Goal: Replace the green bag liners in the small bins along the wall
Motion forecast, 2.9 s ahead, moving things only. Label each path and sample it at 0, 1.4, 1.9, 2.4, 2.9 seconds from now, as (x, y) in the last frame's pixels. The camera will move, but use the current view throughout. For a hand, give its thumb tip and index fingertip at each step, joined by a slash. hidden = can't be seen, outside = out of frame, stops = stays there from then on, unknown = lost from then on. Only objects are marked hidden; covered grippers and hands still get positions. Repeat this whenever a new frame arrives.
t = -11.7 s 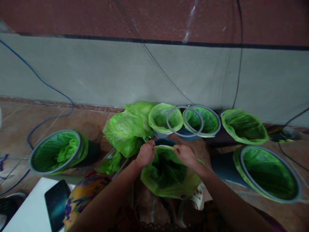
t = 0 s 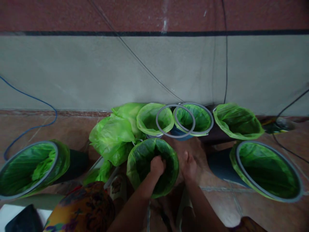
left hand: (165, 162)/(163, 161) (165, 161)/(166, 161) (168, 156)/(167, 155) (167, 159)/(167, 161) (166, 157)/(160, 151)
right hand: (185, 153)/(183, 152) (171, 149)/(172, 149) (181, 156)/(184, 154) (172, 152)/(172, 149) unknown

